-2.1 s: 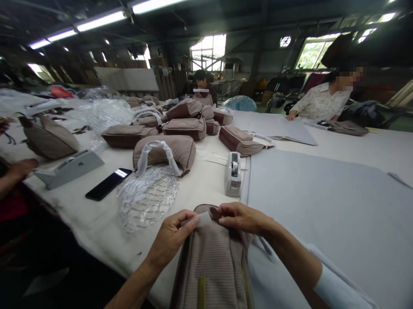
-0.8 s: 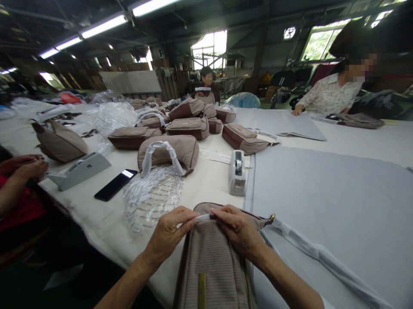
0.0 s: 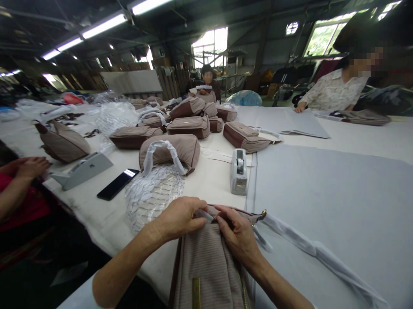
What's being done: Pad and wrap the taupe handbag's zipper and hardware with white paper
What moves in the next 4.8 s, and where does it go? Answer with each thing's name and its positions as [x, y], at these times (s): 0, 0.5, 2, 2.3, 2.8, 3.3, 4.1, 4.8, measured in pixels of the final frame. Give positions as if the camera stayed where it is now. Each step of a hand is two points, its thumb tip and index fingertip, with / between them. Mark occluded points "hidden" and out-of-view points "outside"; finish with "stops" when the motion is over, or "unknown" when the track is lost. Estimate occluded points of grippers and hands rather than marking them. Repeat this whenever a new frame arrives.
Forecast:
taupe ribbed handbag with wrapped strap: [212, 262] [209, 264] [197, 261] [194, 260] [191, 257] [191, 257] [190, 261] [191, 262]
small white paper piece: [205, 215] [207, 209] [194, 212] [193, 211] [185, 205] [187, 210] [188, 216] [189, 220]
left hand: [203, 220]/[209, 218] [211, 189]/[210, 207] [195, 210]/[195, 212] [196, 216]/[196, 217] [193, 209]/[190, 210] [188, 209]/[189, 211] [186, 216]/[189, 218] [185, 218]/[189, 220]
right hand: [220, 218]/[214, 207] [213, 216]/[211, 219] [202, 214]/[201, 215] [207, 210]/[202, 201] [191, 209]/[193, 214] [191, 211]/[194, 214] [198, 218]/[193, 216] [195, 217]/[196, 224]

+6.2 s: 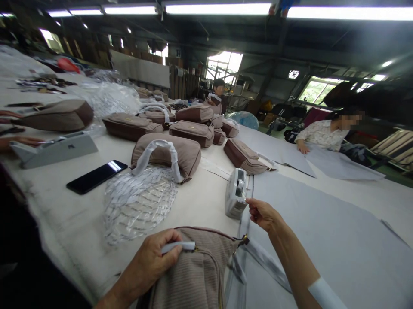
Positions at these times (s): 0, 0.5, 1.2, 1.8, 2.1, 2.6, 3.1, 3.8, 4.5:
taupe ribbed handbag with wrapped strap: [192, 270] [188, 279] [179, 292] [180, 299] outside outside outside outside [186, 304]
small white paper piece: [179, 246] [184, 248] [184, 248] [182, 248] [175, 252] [177, 253] [171, 257] [177, 241] [183, 234]
strip of clear tape: [243, 199] [244, 209] [184, 251] [182, 259] [181, 255] hidden hidden hidden hidden
left hand: [181, 245]/[181, 252] [175, 248]/[182, 252] [178, 257]/[184, 256] [176, 248]/[180, 252] [176, 252]/[173, 258] [179, 255]/[174, 258] [181, 251]/[171, 258] [172, 229]/[174, 252] [178, 239]/[185, 229]
right hand: [246, 199]/[250, 204] [241, 209]/[246, 214] [180, 253]/[192, 260] [181, 262]/[195, 246] [173, 261]/[192, 256] [177, 261]/[185, 255] [181, 259]/[174, 250] [180, 254]/[181, 232] [216, 308]/[211, 288]

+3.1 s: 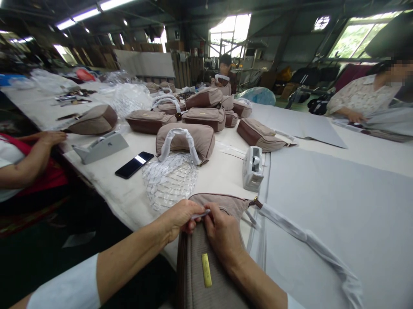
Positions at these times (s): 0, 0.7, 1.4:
taupe ribbed handbag with wrapped strap: [213, 256] [212, 250] [217, 243]
small white paper piece: [201, 214] [204, 203] [208, 199]
left hand: [208, 208]/[201, 214] [199, 194]/[203, 211] [204, 203]/[209, 196]
right hand: [209, 216]/[203, 211] [208, 213]/[207, 198] [241, 247]/[235, 234]

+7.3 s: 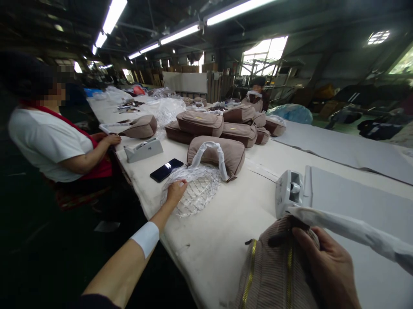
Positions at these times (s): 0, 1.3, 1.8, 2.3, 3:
taupe ribbed handbag with wrapped strap: [277, 270] [280, 268] [288, 280] [282, 292] [280, 280]
small white paper piece: [185, 182] [191, 188] [255, 255] [259, 248] [265, 235]
left hand: [187, 185]/[184, 184] [190, 193]/[193, 191] [253, 246]/[249, 241] [260, 251]/[257, 256] [271, 240]/[268, 240]
right hand: [293, 228]/[292, 229] [309, 236]/[309, 232] [262, 244]/[256, 246] [307, 241]/[286, 225] [294, 234]/[280, 230]

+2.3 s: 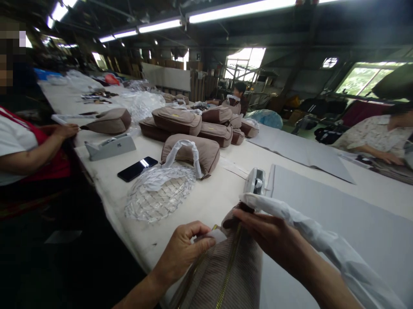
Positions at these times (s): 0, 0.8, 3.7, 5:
taupe ribbed handbag with wrapped strap: [226, 270] [227, 261] [228, 252] [218, 260]
small white paper piece: [214, 236] [220, 224] [211, 216] [206, 220]
left hand: [214, 239]/[212, 243] [224, 228]/[224, 228] [209, 220]/[211, 218] [207, 218]/[210, 221]
right hand: [251, 225]/[236, 214] [241, 220]/[232, 218] [224, 203]/[214, 201] [229, 218]/[219, 215]

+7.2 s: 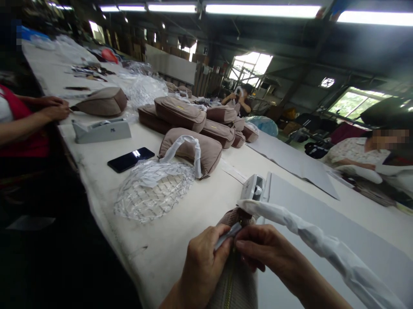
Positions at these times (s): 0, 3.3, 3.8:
small white paper piece: hidden [151, 185] [200, 227]
left hand: [227, 239]/[232, 232] [143, 185]/[144, 186] [200, 225]/[197, 223]

